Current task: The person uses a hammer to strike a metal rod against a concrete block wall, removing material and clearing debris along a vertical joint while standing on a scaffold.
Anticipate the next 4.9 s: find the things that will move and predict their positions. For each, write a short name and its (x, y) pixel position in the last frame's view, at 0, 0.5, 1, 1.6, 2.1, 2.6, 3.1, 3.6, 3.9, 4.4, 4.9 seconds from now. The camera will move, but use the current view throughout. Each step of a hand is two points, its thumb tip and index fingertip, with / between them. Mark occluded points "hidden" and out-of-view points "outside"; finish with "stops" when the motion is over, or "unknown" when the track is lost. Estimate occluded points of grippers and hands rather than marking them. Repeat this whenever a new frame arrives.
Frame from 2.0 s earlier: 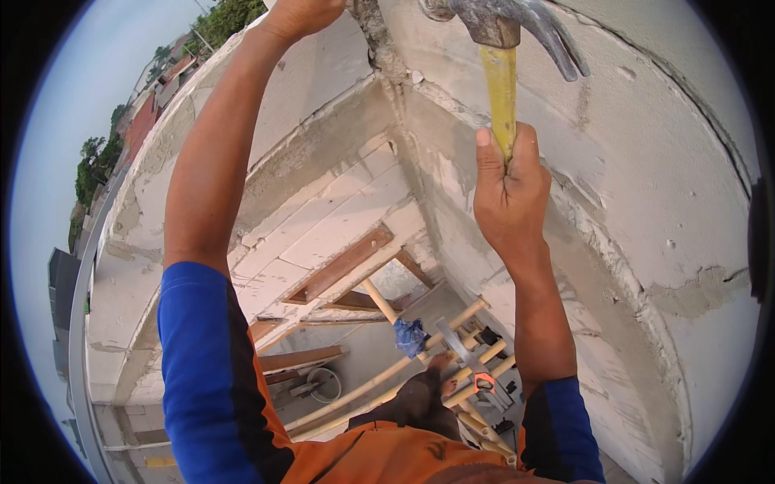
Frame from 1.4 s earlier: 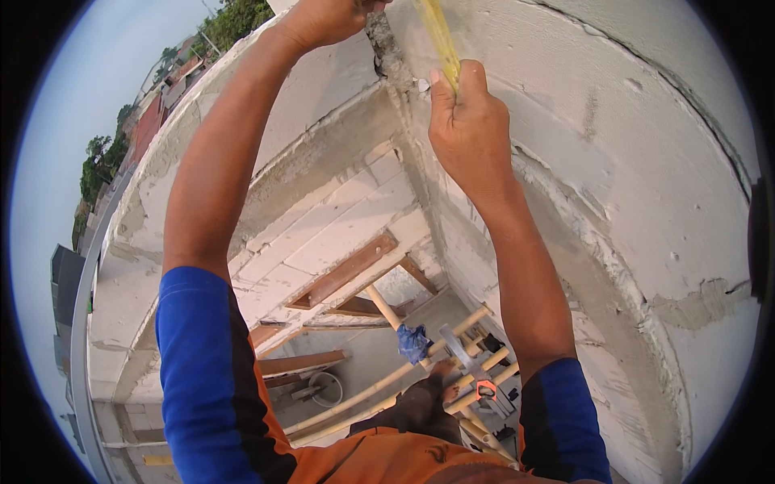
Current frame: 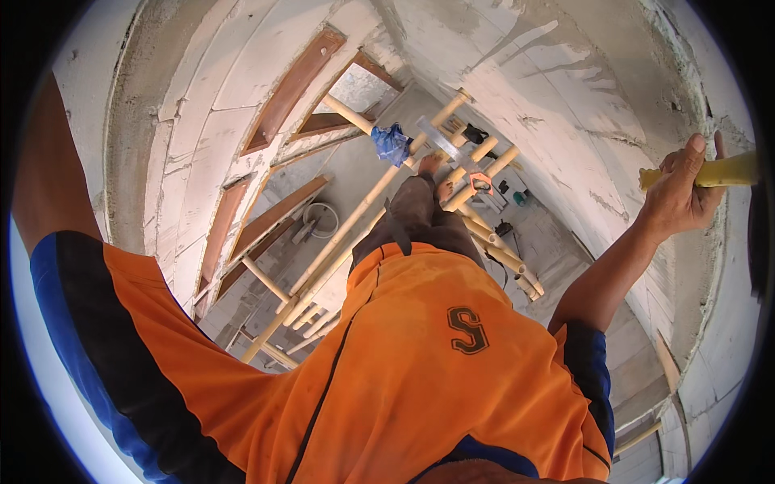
claw hammer with yellow handle: (733, 171) (727, 124) (707, 108) (695, 82) (685, 124) (677, 174) (688, 127) (684, 115) (687, 127) (697, 131) outside
right hand: (687, 133)/(697, 130) (689, 96)/(719, 109) (676, 94)/(699, 99) (677, 103)/(708, 105) (675, 129)/(715, 148) (669, 150)/(698, 166) (675, 128)/(703, 137) (670, 126)/(689, 123) (672, 138)/(703, 137) (684, 133)/(710, 139) outside

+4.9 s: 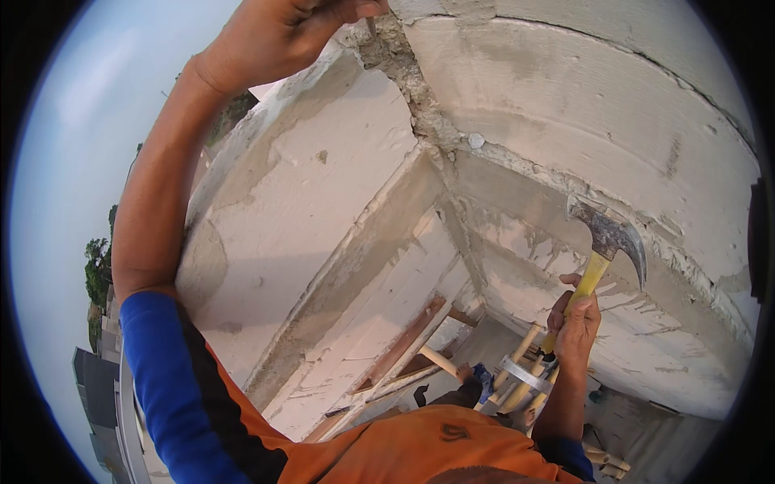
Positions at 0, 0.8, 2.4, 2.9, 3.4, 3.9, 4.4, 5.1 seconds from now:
claw hammer with yellow handle: (598, 264) (526, 236) (554, 35) (637, 130) (592, 98) (702, 127) (624, 45) (610, 69)
short metal rod: (369, 18) (370, 13) (410, 2) hidden hidden hidden hidden hidden
left hand: (367, 8)/outside outside (387, 22)/(390, 22) outside (360, 18)/(385, 18) (366, 26)/(386, 24) (367, 23)/(381, 19) (362, 31)/(384, 23)
right hand: (585, 297)/(565, 279) (522, 271)/(513, 279) (579, 131)/(569, 130) (596, 190)/(581, 192) (552, 184)/(550, 173) (585, 173)/(578, 159) (571, 159)/(576, 156) (553, 138)/(564, 134)

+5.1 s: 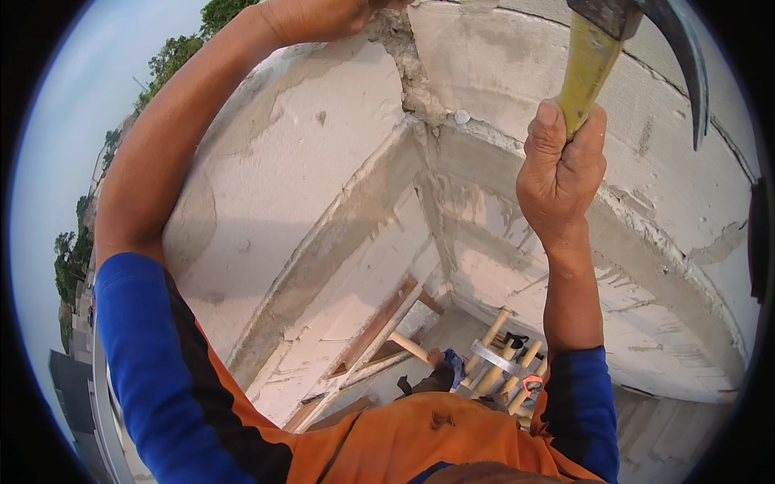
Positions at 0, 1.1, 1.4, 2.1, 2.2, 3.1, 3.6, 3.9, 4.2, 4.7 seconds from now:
claw hammer with yellow handle: (593, 54) (622, 64) (590, 121) (549, 117) (533, 103) (468, 5) outside outside outside outside
left hand: (374, 7)/(395, 2) outside outside outside outside (344, 2)/(357, 1) (353, 11)/(362, 4) (356, 13)/(368, 5) (359, 10)/(367, 8) (363, 12)/(374, 6)
right hand: (545, 103)/(553, 103) (572, 114)/(560, 116) (556, 162)/(548, 158) (526, 165)/(520, 165) (519, 152)/(516, 154) (473, 76)/(497, 82) (471, 55)/(504, 62) (485, 63)/(513, 63) (503, 69)/(530, 71) (498, 67)/(522, 76)

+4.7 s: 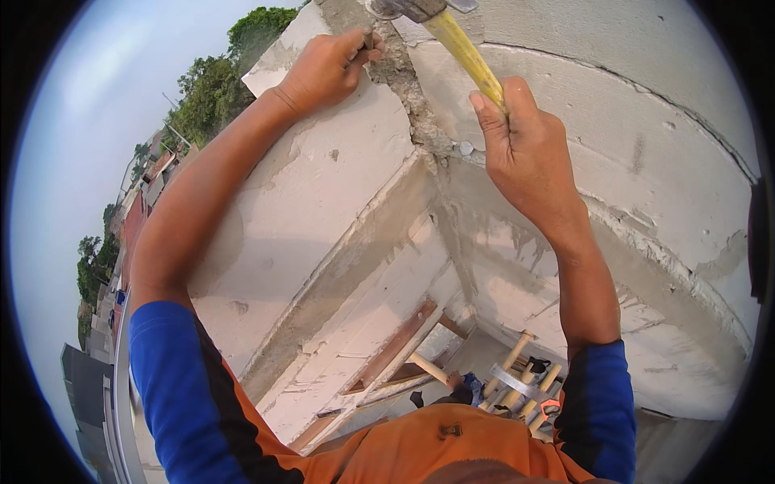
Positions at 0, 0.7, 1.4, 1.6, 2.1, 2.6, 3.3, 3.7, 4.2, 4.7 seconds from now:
claw hammer with yellow handle: (454, 40) (522, 52) (564, 88) (561, 82) (507, 68) (493, 78) (519, 89) (497, 65) (455, 76) (533, 69)
short metal rod: (368, 41) (385, 39) (350, 26) (364, 32) (369, 43) (372, 48) (355, 43) (374, 52) (385, 55) (375, 58)
left hand: (364, 56)/(373, 49) (378, 54)/(383, 45) (362, 39)/(362, 30) (368, 45)/(368, 36) (369, 55)/(377, 49) (372, 61)/(383, 52) (359, 53)/(373, 52) (359, 67)/(383, 62) (377, 65)/(397, 60) (365, 71)/(383, 68)
right hand: (473, 107)/(497, 111) (491, 102)/(513, 114) (543, 148)/(538, 149) (536, 146)/(533, 145) (499, 136)/(513, 137) (494, 145)/(510, 148) (513, 156)/(521, 161) (490, 149)/(505, 149) (478, 148)/(495, 141) (492, 146)/(515, 144)

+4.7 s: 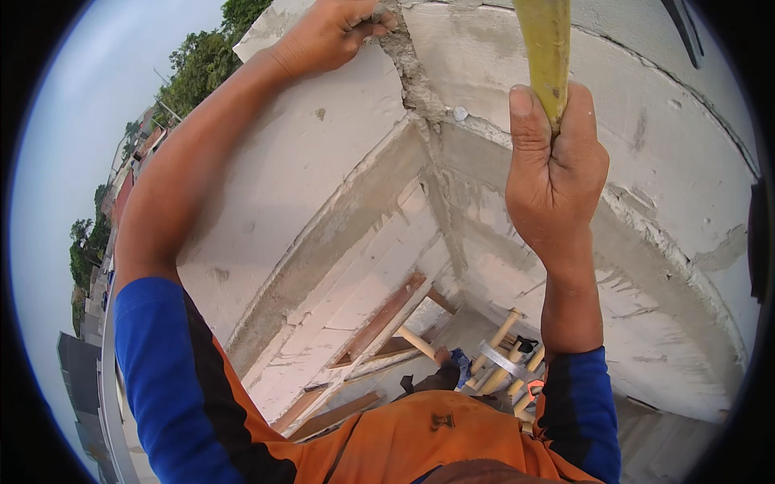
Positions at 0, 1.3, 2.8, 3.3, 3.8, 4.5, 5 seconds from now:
claw hammer with yellow handle: (545, 27) (474, 37) (540, 88) (515, 72) (476, 26) (461, 4) outside
short metal rod: (378, 17) (389, 24) (354, 7) (347, 4) (356, 11) stops
left hand: (367, 30)/(386, 27) (377, 32)/(393, 28) (357, 20)/(369, 20) (354, 14)/(360, 17) (367, 21)/(376, 15) stops
right hand: (499, 100)/(522, 101) (482, 101)/(504, 111) (529, 138)/(534, 149) (502, 120)/(507, 127) (476, 88)/(492, 95) (458, 69)/(493, 76) (466, 61)/(499, 68)

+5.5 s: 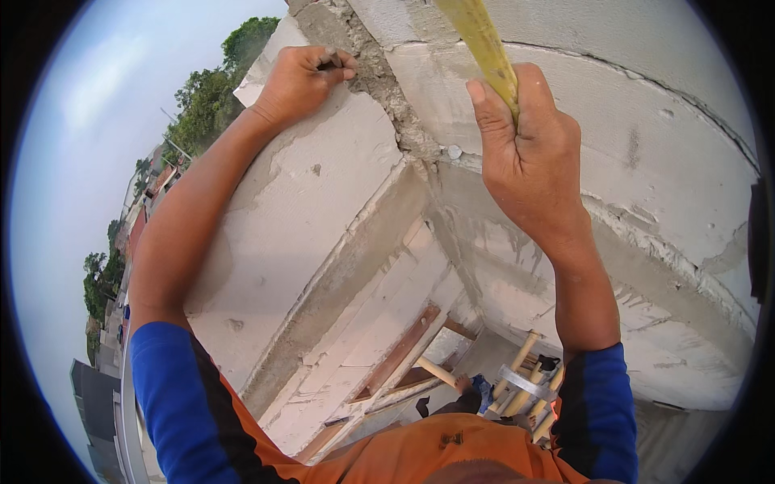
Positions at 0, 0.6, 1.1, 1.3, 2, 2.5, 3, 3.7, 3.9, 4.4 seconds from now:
claw hammer with yellow handle: (472, 27) (473, 39) (452, 44) (438, 37) (469, 25) (456, 46) (434, 86) (431, 96) (520, 51) (486, 57)
short metal rod: (335, 59) (318, 54) (321, 58) (331, 59) (331, 56) (338, 55) (342, 58) (348, 62) (350, 64) (315, 41)
left hand: (345, 69)/(347, 64) (337, 67)/(337, 63) (340, 70)/(343, 67) (344, 72)/(349, 65) (344, 69)/(343, 67) (349, 70)/(353, 66) (354, 73)/(360, 66) (356, 74)/(359, 70) (355, 75)/(359, 66) (329, 43)/(326, 39)
right hand: (463, 96)/(494, 103) (470, 110)/(490, 113) (460, 113)/(480, 118) (452, 108)/(473, 113) (471, 103)/(488, 105) (456, 118)/(478, 121) (450, 155)/(473, 150) (459, 150)/(476, 144) (494, 131)/(510, 130) (477, 129)/(487, 132)

